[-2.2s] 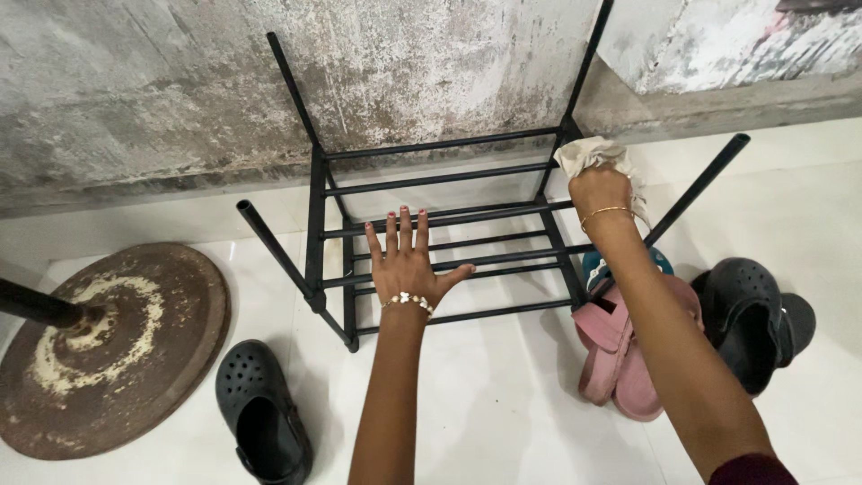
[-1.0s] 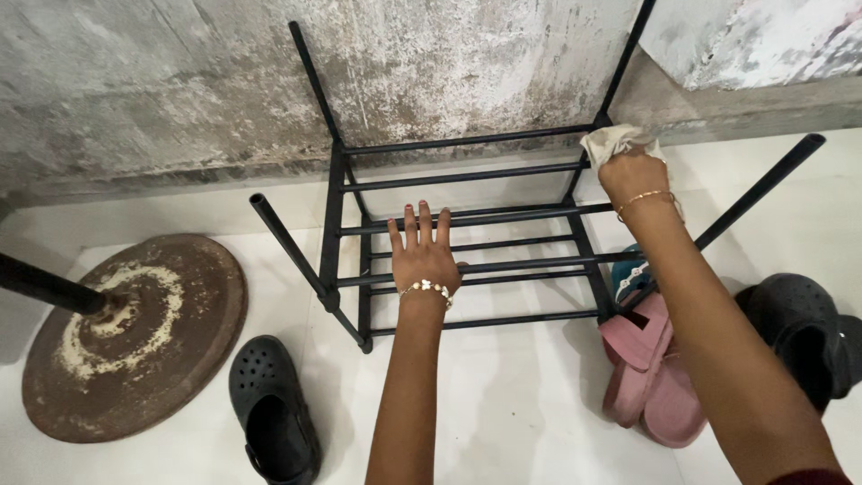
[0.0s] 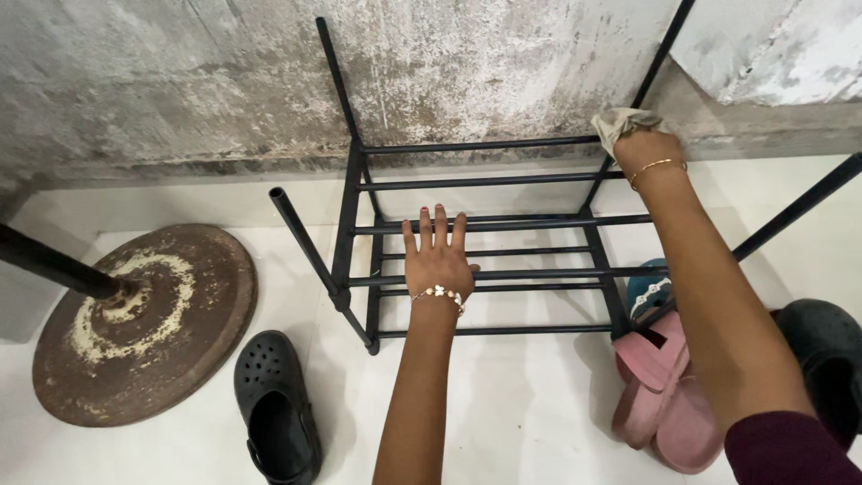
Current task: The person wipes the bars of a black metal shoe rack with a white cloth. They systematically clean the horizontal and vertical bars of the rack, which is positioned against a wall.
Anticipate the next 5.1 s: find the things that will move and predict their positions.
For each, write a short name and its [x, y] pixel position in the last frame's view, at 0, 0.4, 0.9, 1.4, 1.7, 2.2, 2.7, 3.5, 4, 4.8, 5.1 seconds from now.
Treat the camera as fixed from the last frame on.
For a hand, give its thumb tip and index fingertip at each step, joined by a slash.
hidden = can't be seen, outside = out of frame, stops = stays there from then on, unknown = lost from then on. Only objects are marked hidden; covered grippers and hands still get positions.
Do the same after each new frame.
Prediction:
white cloth: [628, 128] [642, 143] [656, 167] [675, 203] [681, 211] [508, 142] [335, 196] [343, 241] [342, 194] [342, 151] [344, 147]
left hand: [477, 266]/[460, 212] [475, 263]/[459, 212] [475, 263]/[459, 212] [472, 264]/[458, 213] [472, 262]/[458, 210] [457, 254]/[459, 210] [473, 261]/[460, 212] [462, 248]/[458, 215] [477, 261]/[461, 213] [466, 253]/[460, 215] [469, 245]/[465, 211]
right hand: [625, 146]/[625, 138] [631, 173]/[628, 173] [645, 204]/[640, 202] [662, 247]/[658, 241] [676, 252]/[671, 250] [546, 179]/[540, 169] [342, 229]/[332, 208] [360, 276]/[334, 261] [356, 223]/[341, 207] [359, 170]/[345, 157] [359, 158]/[350, 151]

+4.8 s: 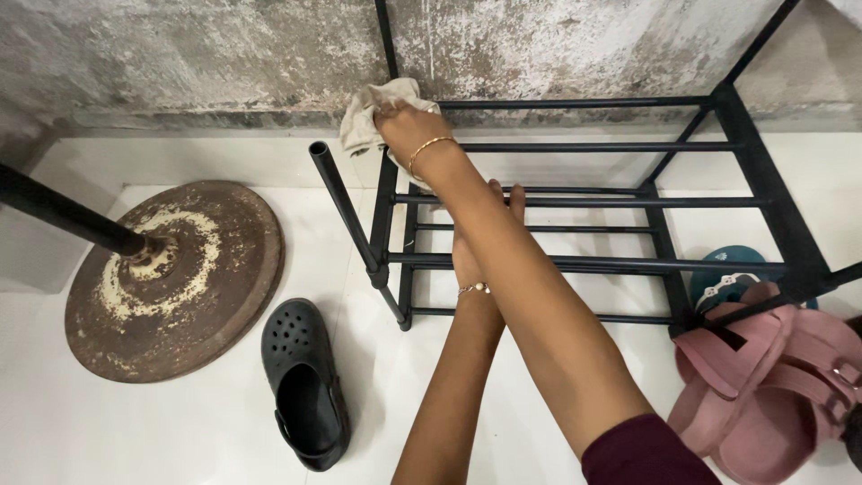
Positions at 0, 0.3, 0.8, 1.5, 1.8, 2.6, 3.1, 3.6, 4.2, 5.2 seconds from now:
white cloth: [380, 109] [381, 105] [374, 121] [377, 157] [378, 178] [377, 212] [380, 168] [386, 144] [388, 123] [385, 118]
left hand: [515, 232]/[512, 189] [520, 224]/[517, 185] [517, 234]/[511, 186] [513, 248]/[506, 189] [507, 248]/[508, 191] [505, 252]/[509, 199] [512, 251]/[509, 194] [515, 241]/[509, 191] stops
right hand: [397, 132]/[382, 117] [398, 118]/[387, 110] [396, 143]/[381, 128] [384, 183]/[372, 169] [390, 212]/[374, 196] [388, 255]/[374, 236] [391, 201]/[371, 182] [403, 178]/[376, 152] [406, 151]/[379, 121] [393, 140]/[379, 121]

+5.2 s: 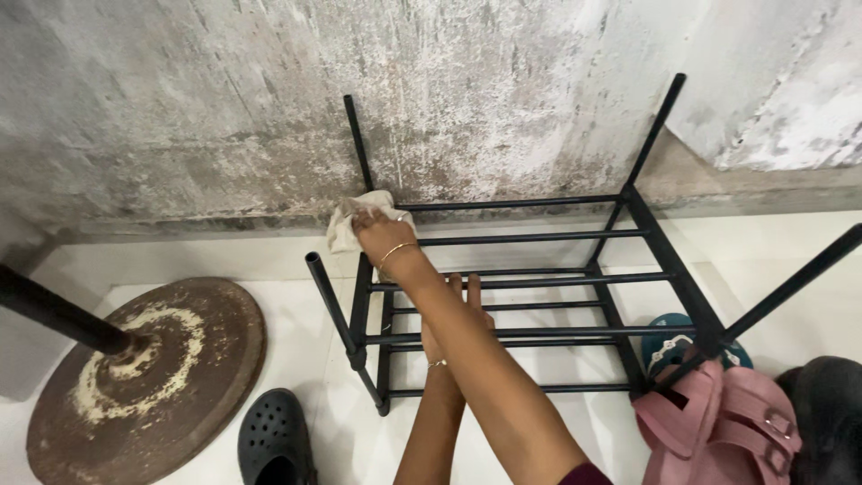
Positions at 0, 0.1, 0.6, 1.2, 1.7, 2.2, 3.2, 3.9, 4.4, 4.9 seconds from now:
white cloth: [362, 217] [360, 221] [360, 247] [364, 285] [360, 300] [359, 268] [361, 216] [365, 213] [368, 227] [361, 256]
right hand: [369, 234]/[357, 220] [365, 240]/[354, 224] [362, 269]/[350, 252] [356, 316]/[349, 300] [358, 336]/[350, 317] [357, 291]/[350, 276] [371, 237]/[354, 214] [363, 227]/[357, 211] [368, 248]/[360, 229] [359, 276]/[357, 270]

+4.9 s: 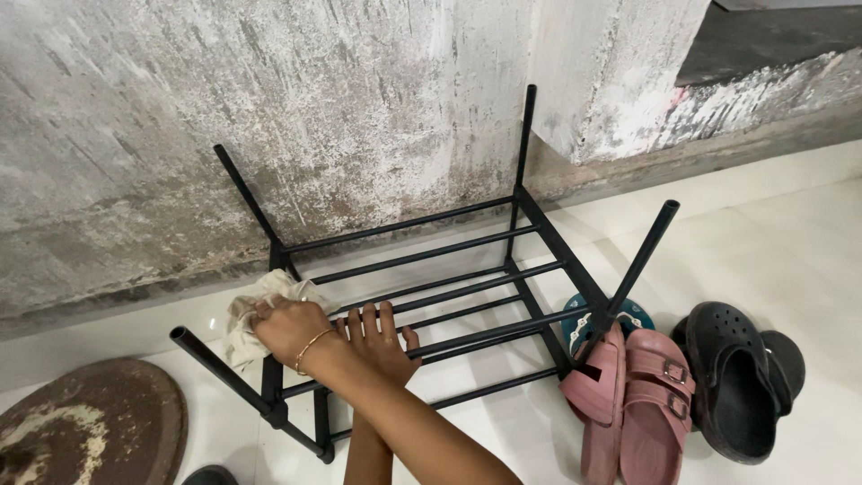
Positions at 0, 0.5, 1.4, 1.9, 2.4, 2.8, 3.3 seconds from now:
white cloth: [265, 307] [257, 341] [264, 330] [267, 284] [268, 268] [270, 286] [268, 335]
right hand: [267, 328]/[264, 322] [274, 361]/[266, 363] [266, 345]/[255, 342] [275, 299]/[260, 293] [269, 287]/[260, 271] [273, 302]/[262, 294] [269, 353]/[264, 350]

